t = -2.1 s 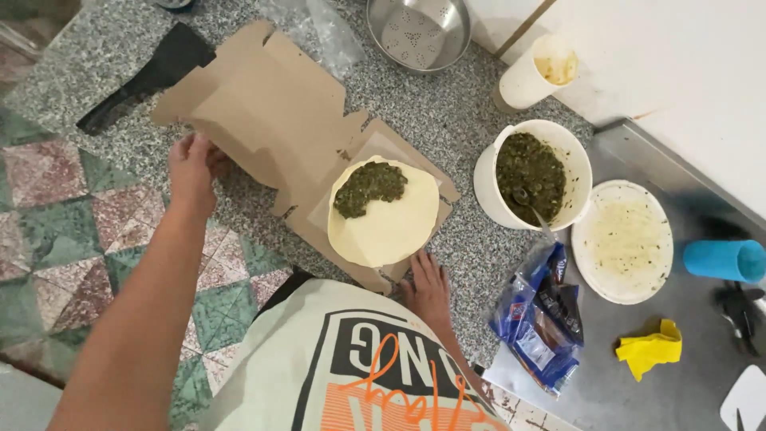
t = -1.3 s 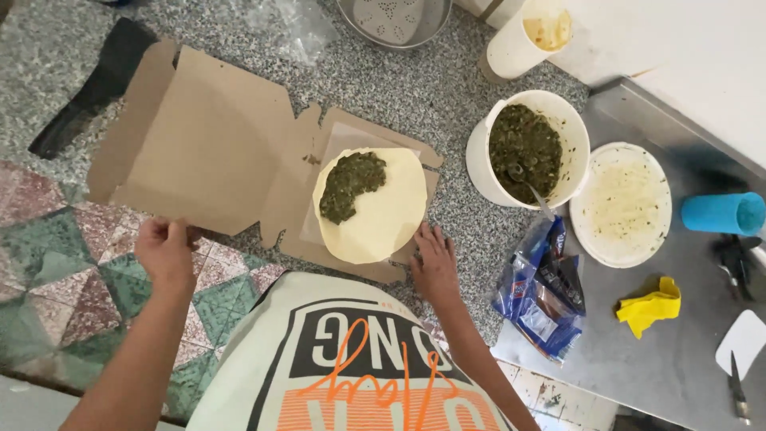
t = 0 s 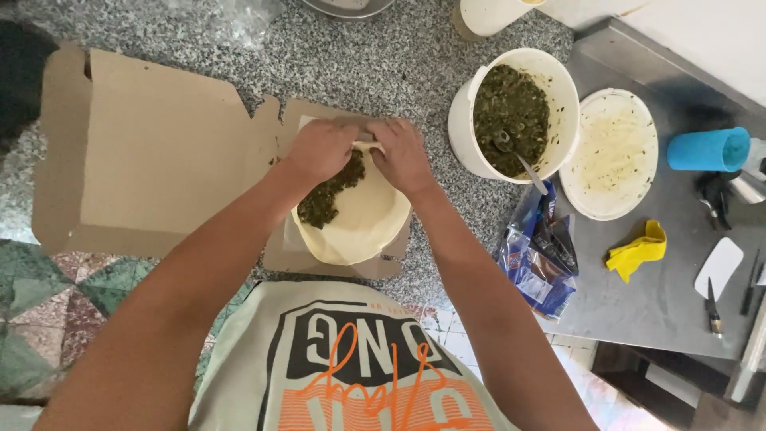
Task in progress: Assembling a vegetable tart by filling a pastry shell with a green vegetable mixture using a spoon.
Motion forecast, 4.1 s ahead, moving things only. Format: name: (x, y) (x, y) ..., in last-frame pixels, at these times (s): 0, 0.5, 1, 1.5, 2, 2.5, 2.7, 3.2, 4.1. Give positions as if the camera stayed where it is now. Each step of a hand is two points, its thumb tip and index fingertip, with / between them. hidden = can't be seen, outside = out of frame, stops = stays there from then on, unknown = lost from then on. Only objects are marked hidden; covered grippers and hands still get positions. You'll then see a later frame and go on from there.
left hand: (349, 140)/(343, 147) (347, 137)/(344, 141) (348, 139)/(350, 131) (351, 136)/(354, 132) (351, 142)/(355, 125) (352, 143)/(355, 134) (357, 143)/(356, 143) (361, 140)/(356, 145) (373, 146)/(372, 144)
right hand: (374, 150)/(368, 131) (369, 148)/(371, 144) (369, 150)/(372, 145) (368, 150)/(369, 148) (362, 142)/(364, 139) (379, 147)/(383, 140) (386, 149)/(388, 141) (391, 152)/(391, 143) (389, 160)/(385, 155)

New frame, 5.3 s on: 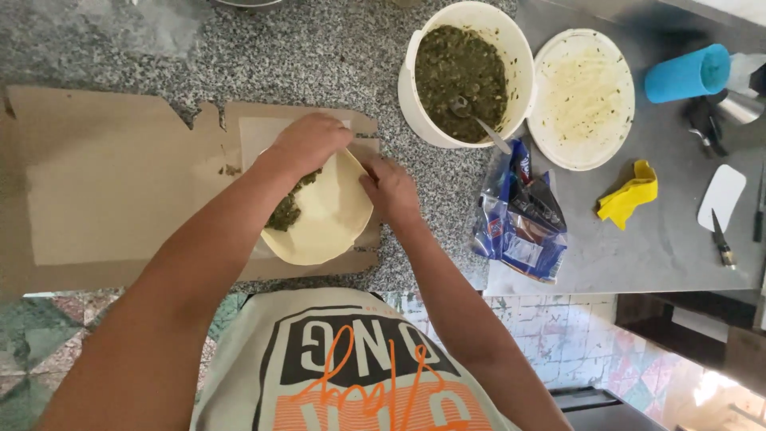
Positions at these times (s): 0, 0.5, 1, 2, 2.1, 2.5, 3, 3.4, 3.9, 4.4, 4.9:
metal spoon: (483, 126) (483, 126) (482, 122) (431, 93) (430, 96) (397, 159) (342, 184) (340, 179) (344, 174) (339, 179) (495, 97)
left hand: (344, 147)/(330, 148) (338, 143)/(331, 149) (346, 146)/(338, 141) (328, 134)/(313, 143) (327, 135)/(314, 146) (330, 131)/(310, 141) (329, 131)/(309, 140) (328, 133)/(311, 142) (327, 137)/(309, 144) (317, 131)/(305, 144) (259, 144)/(260, 143)
right hand: (361, 179)/(364, 165) (363, 183)/(365, 167) (493, 134)/(504, 126) (434, 99)/(429, 95) (441, 106)/(434, 100) (418, 192)/(414, 187) (367, 210)/(363, 202) (361, 202)/(354, 196) (365, 206)/(353, 193) (362, 211)/(351, 200) (507, 119)/(508, 110)

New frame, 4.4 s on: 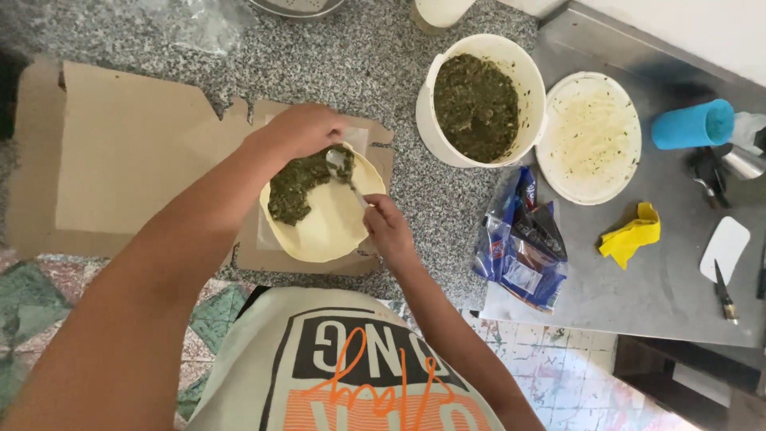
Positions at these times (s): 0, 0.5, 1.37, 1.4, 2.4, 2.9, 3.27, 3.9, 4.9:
open cardboard pizza box: (196, 168) (196, 168) (196, 168) (196, 168) (196, 168) (196, 168) (196, 168) (195, 173) (221, 215)
round pastry shell with green filling: (322, 202) (320, 197) (320, 197) (320, 197) (320, 197) (320, 197) (320, 197) (317, 197) (325, 173)
metal spoon: (352, 182) (508, 122) (475, 144) (476, 145) (340, 199) (352, 184) (380, 172) (483, 139) (483, 139)
left hand: (337, 132)/(325, 143) (282, 138)/(282, 139) (248, 173)/(250, 164) (247, 173)/(249, 164) (245, 193)/(250, 183) (238, 207)/(245, 195) (226, 233)/(226, 222) (13, 224)/(19, 230) (105, 355)/(118, 360)
right hand: (371, 212)/(362, 201) (518, 140)/(519, 133) (493, 167)/(484, 153) (494, 170)/(485, 156) (365, 223)/(355, 211) (372, 209)/(359, 202) (408, 202)/(396, 192) (471, 207)/(486, 193) (400, 178)/(390, 162)

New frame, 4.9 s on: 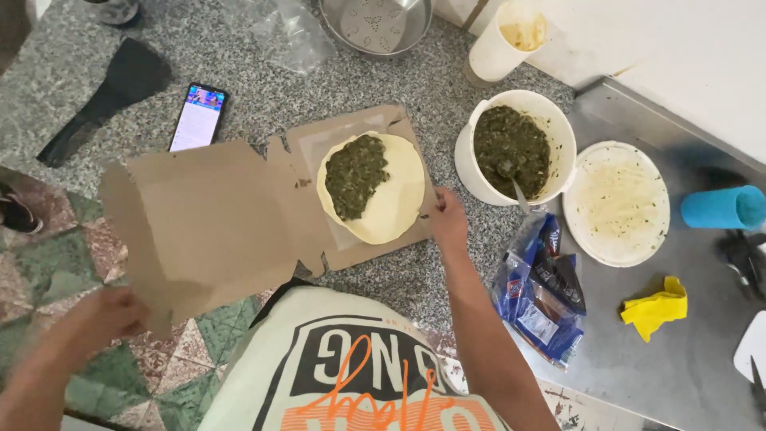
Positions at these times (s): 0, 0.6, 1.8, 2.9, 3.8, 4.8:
open cardboard pizza box: (273, 210) (299, 179) (316, 199) stops
round pastry shell with green filling: (371, 187) (369, 143) (356, 154) (352, 151) (355, 156) (355, 160)
left hand: (144, 312)/(151, 321) (256, 277)/(262, 292) (349, 109)/(340, 114) (340, 95)/(346, 74) (352, 107)/(350, 110) (362, 105)/(362, 100)
right hand: (434, 207)/(427, 191) (429, 145)/(424, 132) (372, 120)/(371, 91) (354, 116)/(356, 111) (366, 116)/(372, 111) (368, 123)/(372, 121)

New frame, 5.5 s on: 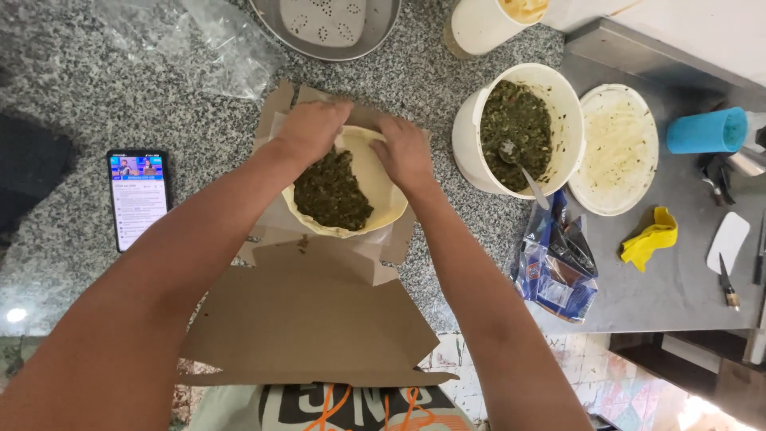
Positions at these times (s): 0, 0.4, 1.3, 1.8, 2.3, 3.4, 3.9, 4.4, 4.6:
metal spoon: (525, 174) (518, 161) (495, 138) (510, 153) (381, 166) (338, 168) (373, 178) (355, 178) (351, 158)
left hand: (339, 124)/(338, 117) (346, 138)/(349, 125) (340, 132)/(334, 124) (345, 125)/(350, 114) (345, 126)/(336, 131) (340, 119)/(331, 127) (307, 127)/(313, 123) (282, 164)/(284, 154) (257, 197)/(264, 185)
right hand: (369, 144)/(374, 124) (520, 168)/(527, 158) (504, 147)/(498, 138) (526, 165)/(515, 149) (395, 201)/(388, 180) (359, 189)/(352, 178) (391, 203)/(377, 195) (374, 202)/(368, 189) (371, 181)/(365, 170)

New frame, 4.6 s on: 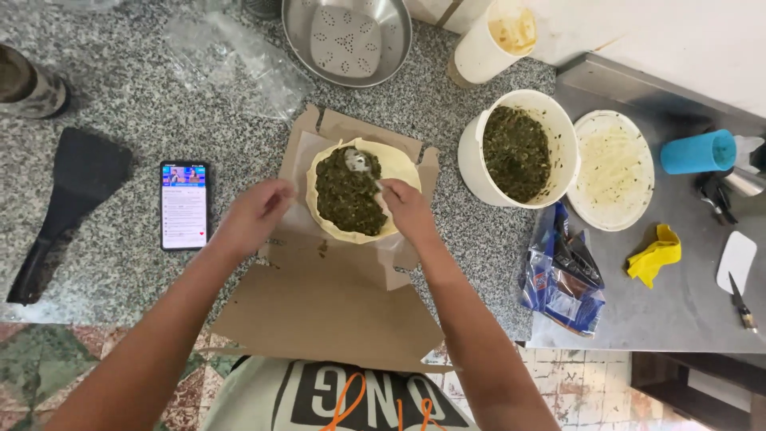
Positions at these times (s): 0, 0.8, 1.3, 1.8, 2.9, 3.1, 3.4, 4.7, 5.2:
open cardboard pizza box: (340, 245) (350, 257) (390, 262) (441, 264) (419, 249) stops
round pastry shell with green filling: (363, 190) (363, 190) (364, 202) (377, 202) stops
metal spoon: (367, 171) (517, 193) stops
left hand: (286, 201)/(292, 191) (254, 295)/(274, 270) (361, 358)/(376, 345) (429, 352)/(427, 337) (348, 186)/(337, 191) (353, 179)/(348, 179) (349, 176)/(342, 180) (360, 178)/(344, 158) (357, 173)/(351, 168)
right hand: (386, 190)/(380, 182) (531, 207)/(531, 196) (544, 276)/(520, 258) (619, 281)/(585, 257) (464, 256)/(473, 234) (399, 191)/(393, 163) (372, 166)/(365, 149) (358, 167)/(361, 166) (373, 162)/(368, 147)

